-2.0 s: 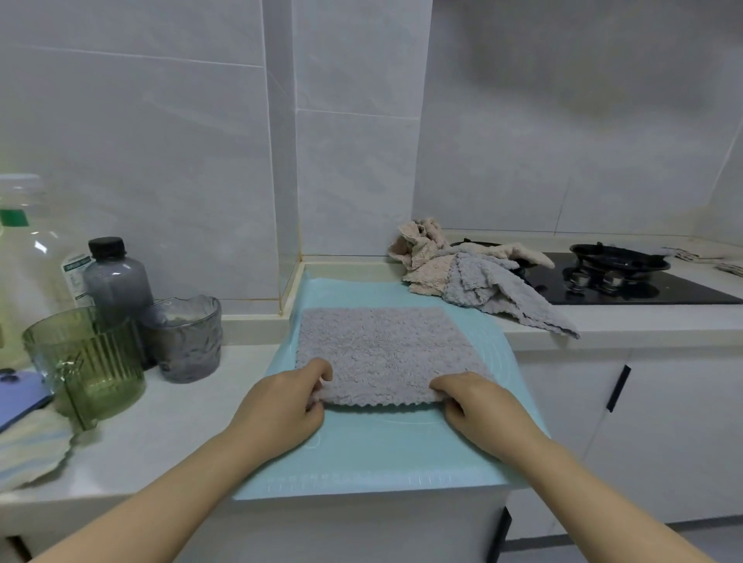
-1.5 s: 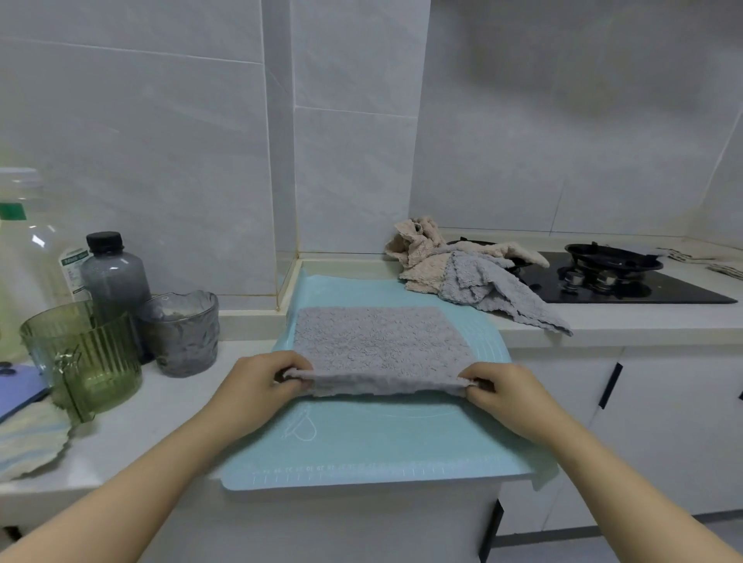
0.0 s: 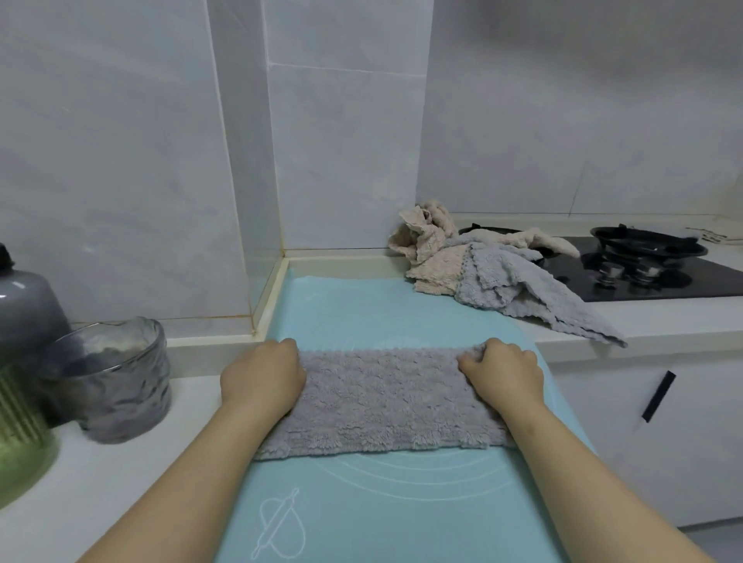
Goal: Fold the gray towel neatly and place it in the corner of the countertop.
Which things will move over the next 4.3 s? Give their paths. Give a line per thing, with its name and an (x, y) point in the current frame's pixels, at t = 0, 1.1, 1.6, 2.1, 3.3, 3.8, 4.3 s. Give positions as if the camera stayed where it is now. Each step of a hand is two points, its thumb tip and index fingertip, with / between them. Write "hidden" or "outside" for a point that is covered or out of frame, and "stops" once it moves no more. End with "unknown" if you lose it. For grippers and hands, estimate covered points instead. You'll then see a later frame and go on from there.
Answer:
gray towel: (385, 400) (401, 382) (403, 389) (406, 385) (359, 384) (346, 376) (349, 378)
left hand: (289, 349)/(287, 355) (297, 326)/(290, 324) (311, 358)/(322, 354) (346, 338)/(345, 326) (299, 300)/(316, 318) (315, 358)/(323, 347) (340, 362)/(333, 331)
right hand: (469, 351)/(483, 364) (503, 329)/(492, 324) (494, 357)/(499, 343) (487, 351)/(504, 340) (359, 288)/(364, 300) (392, 334)/(391, 343) (364, 365)/(363, 335)

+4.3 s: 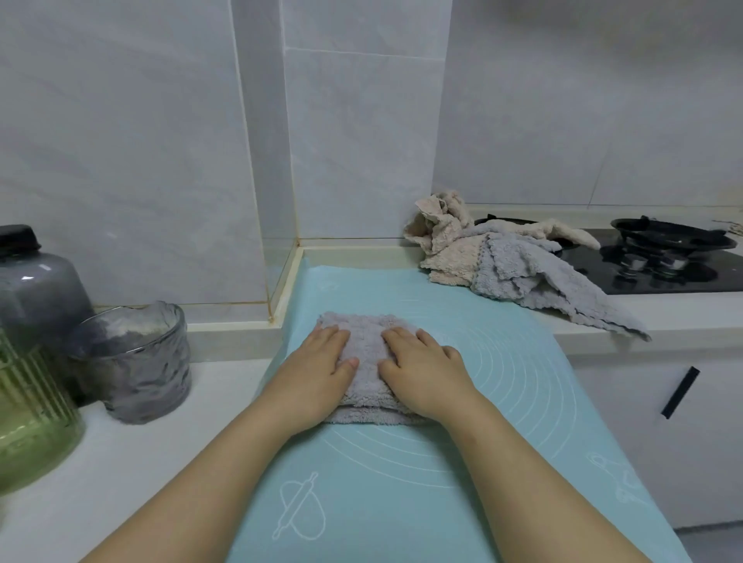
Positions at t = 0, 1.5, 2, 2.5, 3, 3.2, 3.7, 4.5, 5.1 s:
gray towel: (366, 366) (405, 346) (677, 337) outside outside outside outside outside outside
left hand: (357, 350)/(349, 319) (385, 326)/(376, 338) (660, 322)/(637, 322) outside outside outside outside outside outside
right hand: (381, 353)/(379, 324) (446, 339)/(458, 350) outside outside outside outside outside outside outside

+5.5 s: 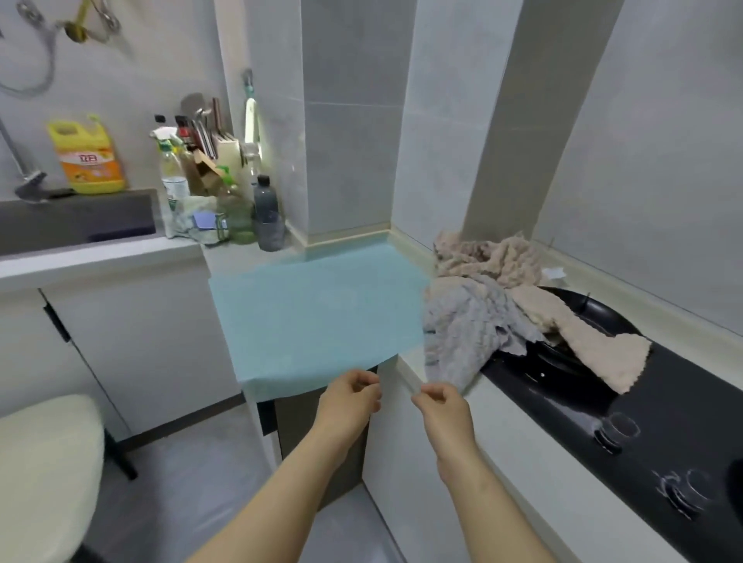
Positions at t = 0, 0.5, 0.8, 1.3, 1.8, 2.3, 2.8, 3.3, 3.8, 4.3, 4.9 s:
gray towel: (462, 331) (469, 329) (463, 329) (374, 314) (363, 312) (356, 311) (329, 279) (327, 301) (333, 305) (334, 315) (346, 309)
left hand: (376, 384)/(384, 379) (379, 292)/(386, 290) (371, 285)/(375, 282) (331, 259)/(333, 263) (314, 279)/(315, 273) (308, 288)/(321, 274) (309, 240)/(301, 240) (280, 261)/(280, 262) (310, 255)/(310, 249) (306, 278)/(313, 274) (320, 255)/(334, 245)
right hand: (414, 389)/(416, 381) (436, 312)/(449, 294) (432, 303)/(436, 286) (321, 284)/(321, 268) (319, 289)/(313, 275) (308, 282)/(300, 269) (307, 263)/(296, 257) (338, 289)/(359, 287) (342, 296)/(336, 293) (331, 291)/(349, 287) (351, 291)/(376, 283)

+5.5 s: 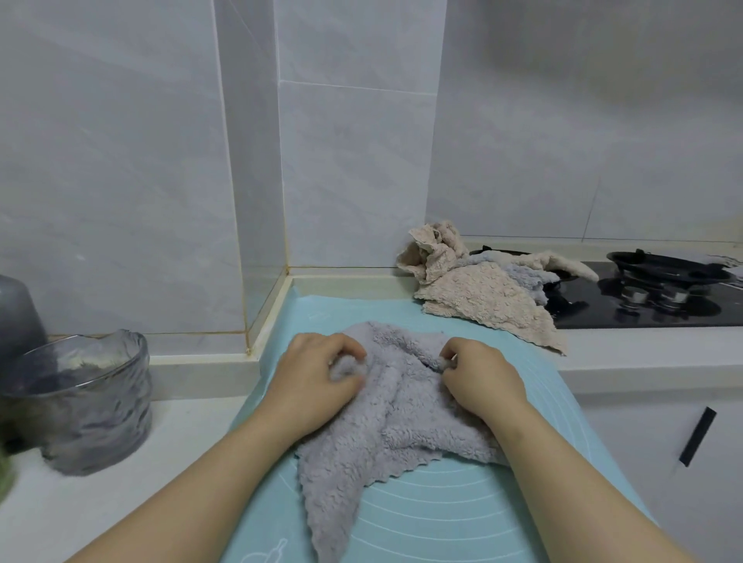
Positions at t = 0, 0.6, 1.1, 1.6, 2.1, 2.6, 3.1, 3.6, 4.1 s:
gray towel: (385, 409) (393, 415) (371, 392) (369, 398) (374, 387) (372, 393) (390, 431) outside (389, 485)
left hand: (369, 369)/(371, 356) (386, 378)/(389, 365) (280, 330)/(290, 296) (377, 456)/(380, 415) (313, 432)/(319, 435) (317, 443)/(320, 440) (284, 486)/(305, 452) outside (260, 399)/(258, 386)
right hand: (454, 362)/(439, 352) (455, 367)/(433, 355) (473, 338)/(458, 319) (447, 354)/(436, 351) (395, 450)/(419, 402) (470, 431)/(467, 442) (514, 530)/(517, 511) outside (511, 415)/(536, 437)

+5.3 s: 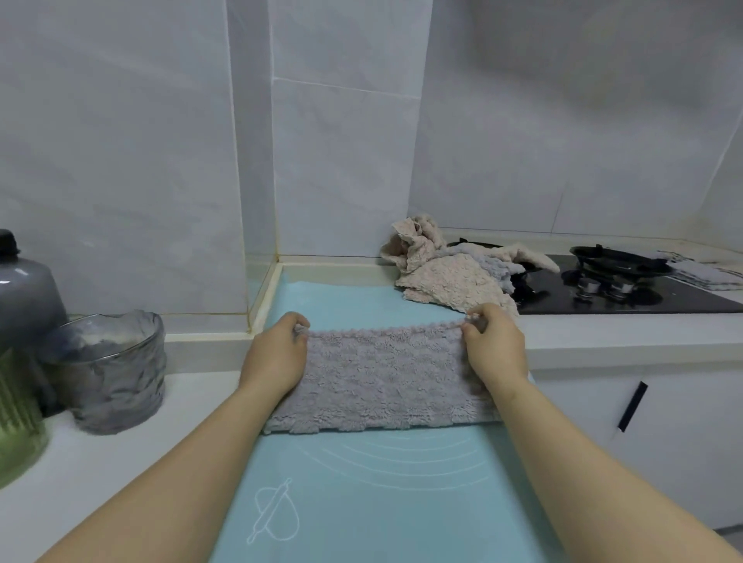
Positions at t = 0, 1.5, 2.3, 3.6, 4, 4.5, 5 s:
gray towel: (385, 378) (347, 379) (332, 384) (328, 391) (449, 372) outside outside
left hand: (300, 328)/(305, 321) (321, 335)/(315, 315) (313, 359)/(306, 356) (313, 361)/(282, 364) (430, 325)/(407, 298) (729, 321)/(735, 308) outside
right hand: (470, 321)/(463, 314) (377, 294)/(373, 297) (350, 357)/(345, 355) (364, 353)/(366, 370) (471, 334)/(443, 347) outside outside

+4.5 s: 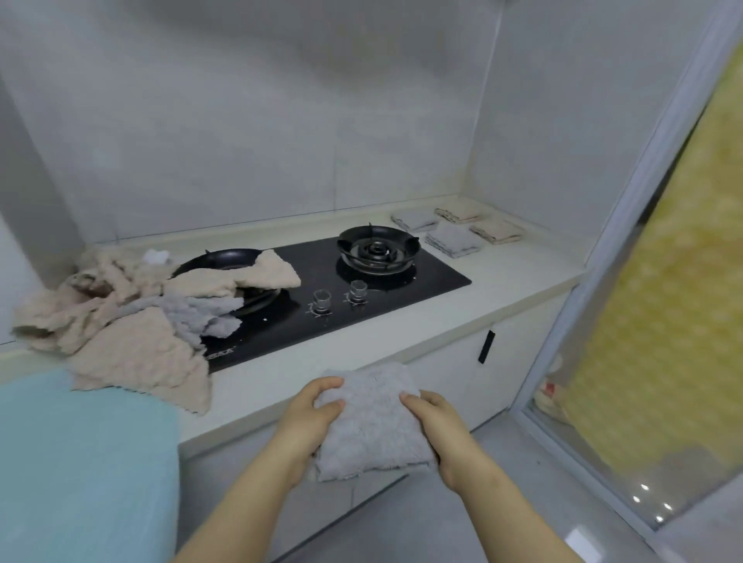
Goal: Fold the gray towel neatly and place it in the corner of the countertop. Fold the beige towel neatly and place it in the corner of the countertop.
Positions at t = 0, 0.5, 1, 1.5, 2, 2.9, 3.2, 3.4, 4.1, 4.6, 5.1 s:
gray towel: (371, 420) (487, 313) (508, 264) (531, 256) (536, 260) (545, 251) (549, 250) (554, 245) hidden hidden hidden
left hand: (335, 399)/(341, 382) (470, 306)/(464, 289) (492, 254)/(489, 245) (524, 252)/(513, 245) (521, 265)/(516, 254) (529, 257)/(524, 249) (536, 255)/(526, 251) (538, 246)/(527, 243) (463, 293)/(465, 284) (352, 478)/(358, 463) (151, 455)/(155, 441)
right hand: (393, 397)/(391, 400) (507, 310)/(505, 304) (522, 260)/(522, 255) (541, 251)/(537, 248) (551, 256)/(550, 257) (569, 255)/(569, 255) (574, 255)/(573, 252) (571, 250)/(572, 247) (469, 283)/(467, 284) (359, 432)/(368, 435) (193, 402)/(178, 396)

